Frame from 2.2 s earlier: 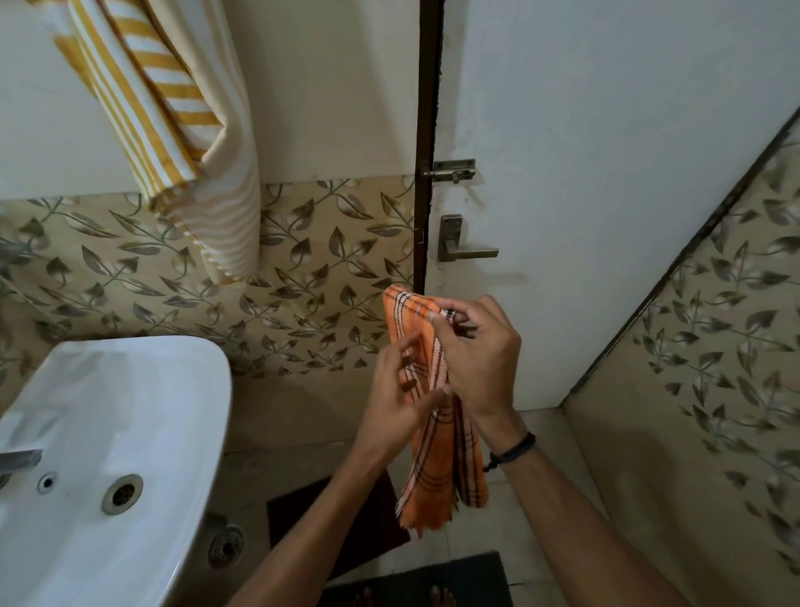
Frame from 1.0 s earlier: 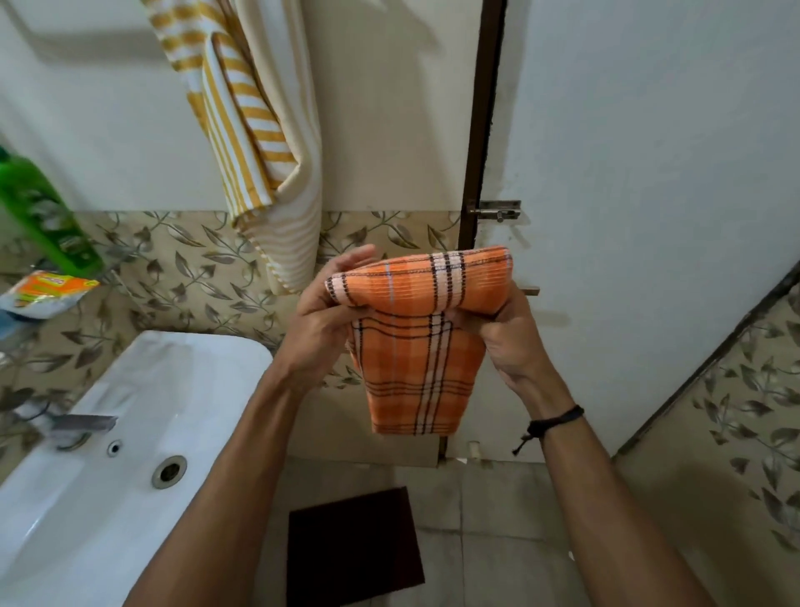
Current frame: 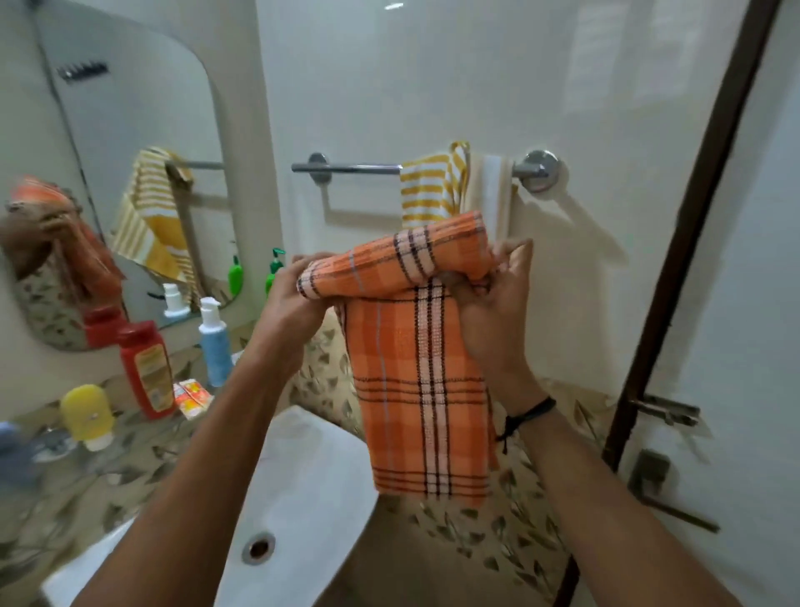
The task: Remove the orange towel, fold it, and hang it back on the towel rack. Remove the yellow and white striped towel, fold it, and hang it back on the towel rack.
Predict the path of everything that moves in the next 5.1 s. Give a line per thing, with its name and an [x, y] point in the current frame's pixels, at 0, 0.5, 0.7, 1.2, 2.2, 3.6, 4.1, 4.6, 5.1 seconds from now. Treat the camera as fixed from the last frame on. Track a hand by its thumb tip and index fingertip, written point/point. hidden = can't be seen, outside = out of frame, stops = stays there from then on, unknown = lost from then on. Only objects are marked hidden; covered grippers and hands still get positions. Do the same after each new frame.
orange plaid towel: [415, 357] [257, 201] [254, 170] [279, 177] [285, 205] [414, 269] stops
yellow and white striped towel: [452, 194] [452, 194] [452, 194] [452, 194] [452, 194] [379, 247] [420, 253] [530, 385] [654, 561]
left hand: [355, 285]/[359, 263] [274, 173]/[275, 152] [281, 149]/[281, 130] [319, 149]/[311, 121] [338, 146]/[344, 163] [400, 161]/[387, 185] [435, 184]/[473, 213] [537, 325]/[562, 314] [618, 444]/[640, 444]
right hand: [445, 274]/[488, 265] [352, 153]/[371, 158] [341, 128]/[355, 130] [366, 139]/[364, 135] [340, 146]/[370, 175] [438, 180]/[424, 169] [474, 233]/[456, 223] [601, 322]/[646, 322] [725, 479]/[705, 478]

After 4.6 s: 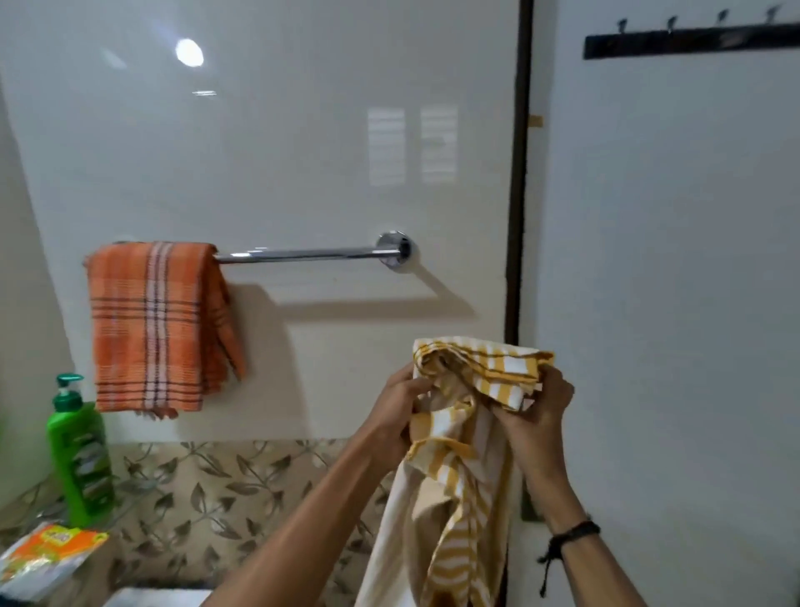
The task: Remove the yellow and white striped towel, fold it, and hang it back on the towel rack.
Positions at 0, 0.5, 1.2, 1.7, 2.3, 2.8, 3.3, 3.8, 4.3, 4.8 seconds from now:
yellow and white striped towel: [452, 469] [559, 594] outside outside outside outside outside outside outside outside
left hand: [430, 395]/[450, 380] [525, 489]/[540, 481] [512, 528]/[532, 532] [633, 590]/[594, 535] [592, 560]/[589, 541] [540, 551]/[560, 534] [512, 532]/[535, 523] [484, 524]/[506, 522] [495, 562]/[505, 551] outside
right hand: [485, 381]/[516, 371] [609, 491]/[596, 496] [694, 506]/[689, 522] [627, 543]/[635, 534] [629, 566]/[608, 548] [654, 535]/[623, 537] [711, 531]/[682, 530] [765, 531]/[736, 549] [785, 517]/[762, 546] [732, 498]/[747, 552]

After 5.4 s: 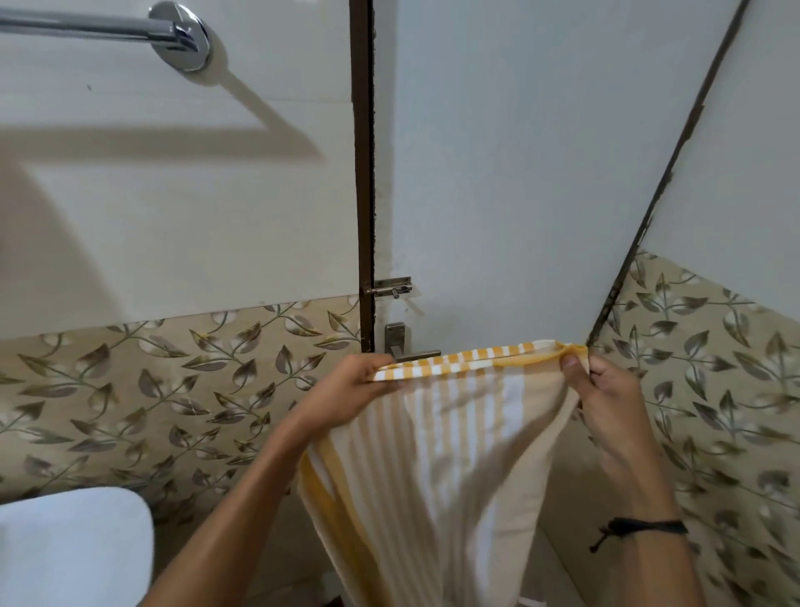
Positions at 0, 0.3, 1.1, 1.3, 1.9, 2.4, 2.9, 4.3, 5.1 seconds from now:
yellow and white striped towel: [435, 469] [412, 465] [430, 497] [441, 491] [416, 493] [431, 508] [426, 507] [435, 481] hidden
left hand: [402, 381]/[392, 395] [428, 375]/[409, 392] [416, 367]/[424, 355] [428, 385]/[434, 353] [426, 404]/[435, 362] [466, 433]/[444, 391] [419, 398]/[439, 401] [301, 387]/[329, 381] unknown
right hand: [566, 355]/[554, 376] [544, 372]/[556, 361] [407, 412]/[424, 354] [457, 371]/[426, 375] [450, 385]/[440, 385] [458, 387]/[434, 394] [428, 400]/[433, 381] [579, 373]/[567, 369] unknown

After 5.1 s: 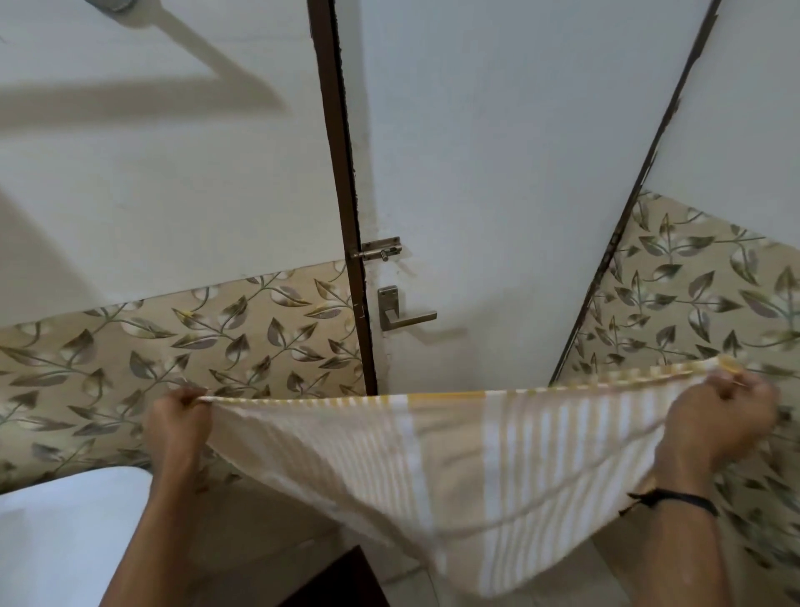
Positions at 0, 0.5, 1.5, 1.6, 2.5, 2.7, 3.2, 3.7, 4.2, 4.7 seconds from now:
yellow and white striped towel: hidden hidden [401, 515] [404, 514] [366, 545] [362, 538] [407, 451] [429, 451] [424, 497] [438, 471]

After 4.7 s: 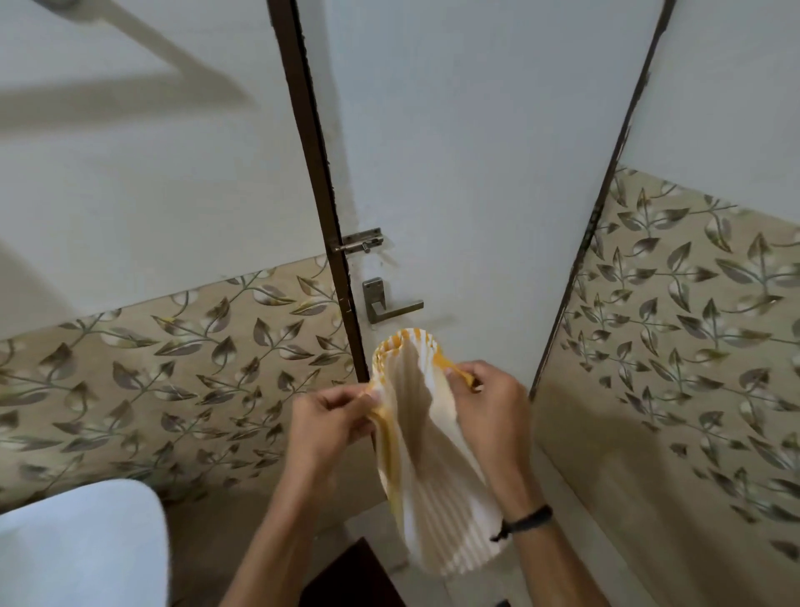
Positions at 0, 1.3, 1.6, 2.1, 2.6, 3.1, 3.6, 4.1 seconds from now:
yellow and white striped towel: [431, 457] [436, 497] [429, 474] [395, 420] [399, 439] [437, 453] [392, 455] [424, 474]
left hand: [372, 399]/[379, 397] [388, 449]/[390, 420] [383, 411]/[364, 402] [389, 346]/[371, 307] [352, 357]/[356, 356] [389, 412]/[356, 370] [373, 384]/[352, 330] [380, 433]/[344, 364]
right hand: [452, 367]/[453, 370] [434, 417]/[411, 401] [462, 403]/[444, 390] [449, 376]/[453, 357] [434, 383]/[431, 389] [458, 362]/[450, 353] [451, 451]/[447, 410] [429, 399]/[421, 397]

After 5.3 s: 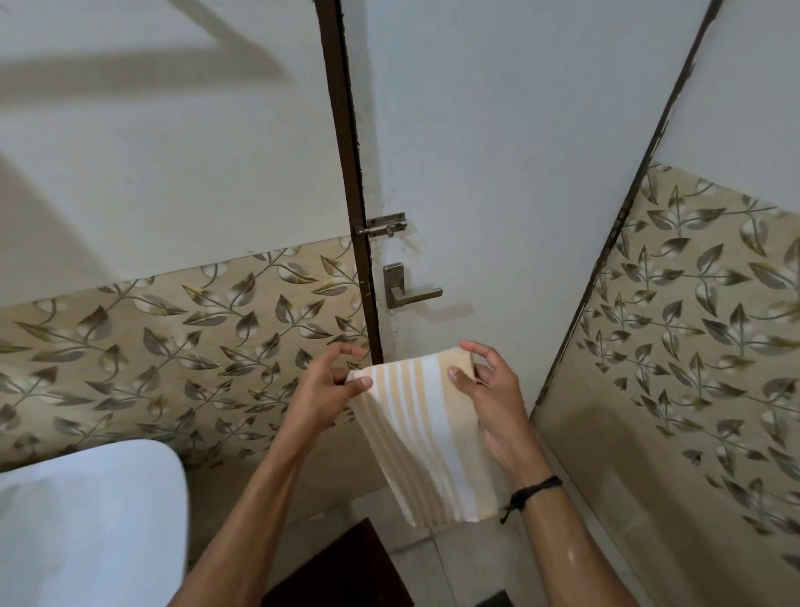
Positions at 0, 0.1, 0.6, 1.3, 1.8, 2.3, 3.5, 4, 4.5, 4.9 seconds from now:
yellow and white striped towel: [428, 436] [420, 437] [411, 431] [419, 417] [417, 403] [404, 375] [248, 204] outside outside outside
left hand: [370, 378]/[365, 354] [373, 367]/[366, 353] [356, 358]/[351, 346] [372, 361]/[372, 340] [346, 328]/[362, 317] [342, 287]/[346, 276] [90, 41]/[145, 94] outside outside outside
right hand: [447, 375]/[455, 349] [445, 385]/[453, 356] [445, 370]/[453, 350] [452, 349]/[461, 334] [444, 338]/[448, 303] [444, 301]/[432, 282] outside outside outside outside

